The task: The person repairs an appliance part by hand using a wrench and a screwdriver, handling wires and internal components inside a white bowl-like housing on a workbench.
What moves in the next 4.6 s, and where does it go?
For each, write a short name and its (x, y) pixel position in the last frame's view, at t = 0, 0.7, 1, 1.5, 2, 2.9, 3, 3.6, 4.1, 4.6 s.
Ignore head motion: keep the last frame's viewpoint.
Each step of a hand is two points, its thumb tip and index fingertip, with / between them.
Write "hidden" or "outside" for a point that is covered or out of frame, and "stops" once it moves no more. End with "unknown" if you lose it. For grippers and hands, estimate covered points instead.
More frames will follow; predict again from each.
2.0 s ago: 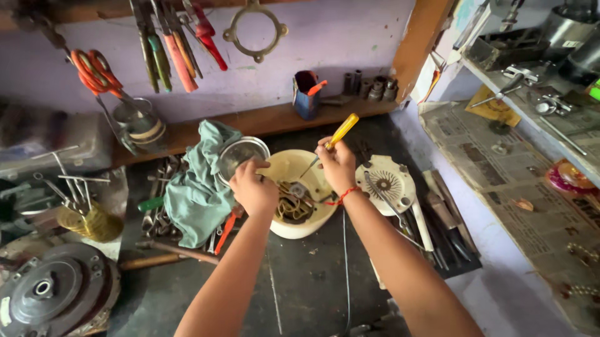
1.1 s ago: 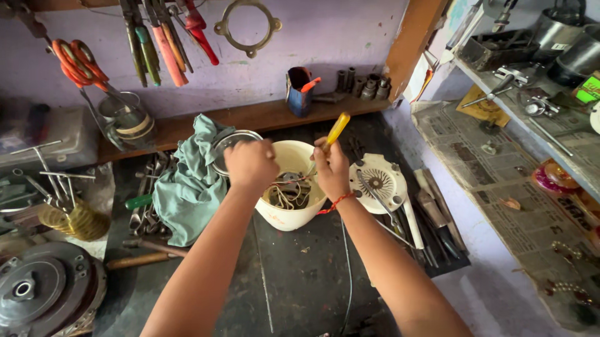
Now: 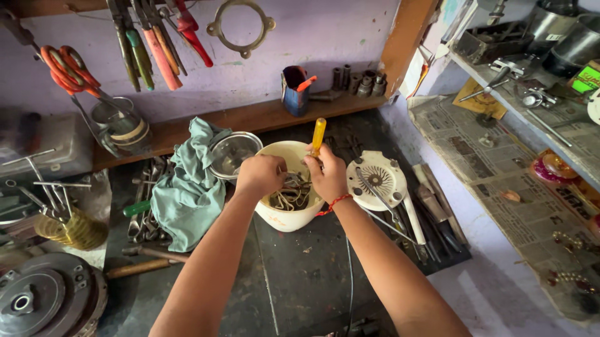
left hand: (283, 175)/(282, 171) (286, 176)/(285, 165) (323, 123)/(323, 115) (325, 109)/(316, 135) (328, 105)/(321, 132) (301, 164)/(307, 139) (302, 165)/(307, 139) (305, 172)/(305, 153) (304, 175)/(307, 167) (306, 176)/(307, 170)

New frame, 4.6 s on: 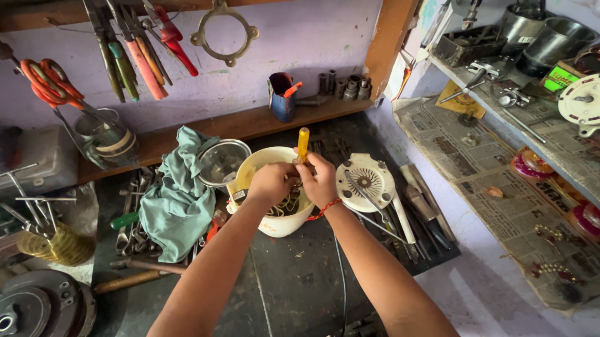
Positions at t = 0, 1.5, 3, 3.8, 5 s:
left hand: (295, 180)/(296, 174) (292, 177)/(292, 169) (293, 176)/(291, 170) (295, 180)/(297, 173) (288, 190)/(296, 172)
right hand: (299, 166)/(296, 151) (291, 168)/(300, 156) (296, 167)/(297, 161) (297, 154)/(298, 134) (309, 118)/(310, 140)

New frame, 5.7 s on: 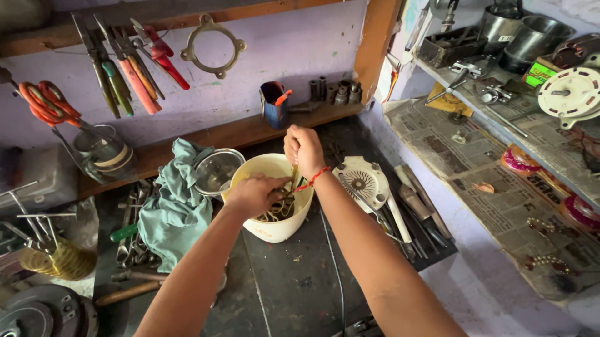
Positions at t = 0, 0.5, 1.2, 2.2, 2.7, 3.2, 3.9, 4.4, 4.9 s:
yellow-handled screwdriver: (295, 169) (298, 168) (296, 170) (290, 176) (295, 174) (288, 174) (302, 169) (290, 175) (353, 154)
right hand: (294, 126)/(302, 147) (304, 122)/(307, 143) (308, 119)/(298, 144) (275, 135)/(282, 153) (294, 129)/(296, 146) (274, 138)/(285, 152) (314, 127)/(315, 144) (290, 138)/(291, 160) (391, 150)/(387, 152)

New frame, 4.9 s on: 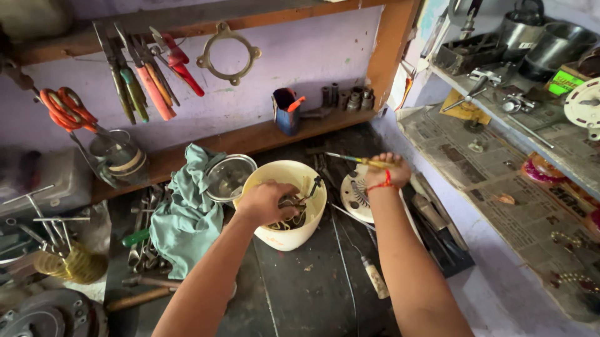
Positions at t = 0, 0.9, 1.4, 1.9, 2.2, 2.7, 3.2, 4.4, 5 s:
yellow-handled screwdriver: (364, 161) (344, 213) stops
left hand: (292, 213)/(295, 193) (285, 201)/(287, 196) (286, 206)/(288, 194) (283, 202)/(283, 191) (302, 198)/(295, 180) outside/(390, 333) outside/(395, 325) (271, 202)/(270, 199) (271, 201)/(271, 198)
right hand: (402, 157)/(398, 159) (328, 175)/(326, 170) (303, 183)/(307, 178) (291, 193)/(291, 185) (289, 194)/(290, 188) (286, 196)/(290, 192) (288, 194)/(292, 190) stops

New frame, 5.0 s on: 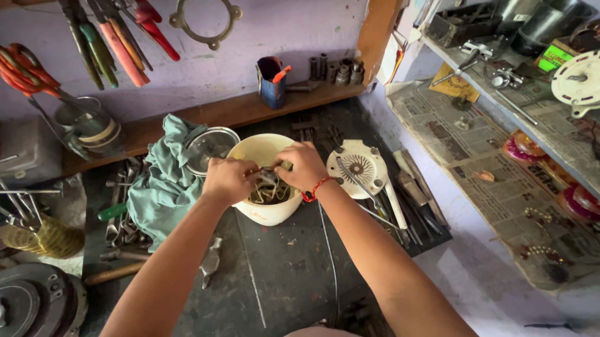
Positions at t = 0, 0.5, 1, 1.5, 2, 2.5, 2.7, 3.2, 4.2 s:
left hand: (255, 175)/(254, 173) (259, 175)/(257, 172) (250, 174)/(260, 160) (256, 176)/(256, 170) (262, 181)/(253, 181) (265, 183)/(261, 172) (266, 180)/(259, 173) (258, 168)/(262, 164) (258, 169)/(263, 169)
right hand: (276, 170)/(275, 166) (273, 175)/(274, 169) (276, 178)/(268, 162) (272, 173)/(270, 167) (269, 180)/(276, 175) (268, 176)/(270, 170) (269, 174)/(269, 170) (266, 177)/(273, 172) (264, 173)/(271, 173)

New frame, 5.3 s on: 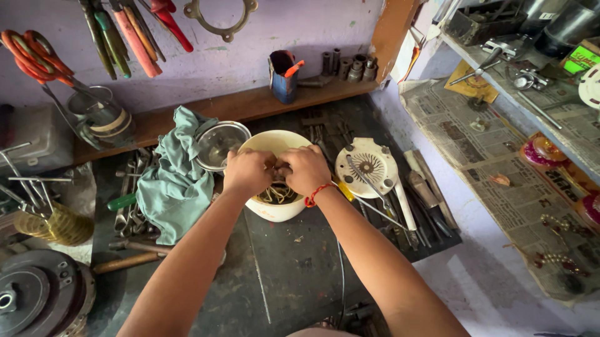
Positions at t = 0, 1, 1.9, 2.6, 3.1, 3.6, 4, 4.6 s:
yellow-handled screwdriver: (341, 187) (342, 157) (293, 147) (293, 143) stops
left hand: (273, 175)/(272, 169) (278, 177)/(277, 168) (279, 185)/(277, 161) stops
right hand: (281, 166)/(282, 163) (350, 139)/(357, 133) (289, 151)/(289, 138) (288, 136)/(290, 128) (289, 138)/(291, 128) (291, 136)/(293, 127) (289, 137)/(293, 126) (290, 136)/(298, 114)

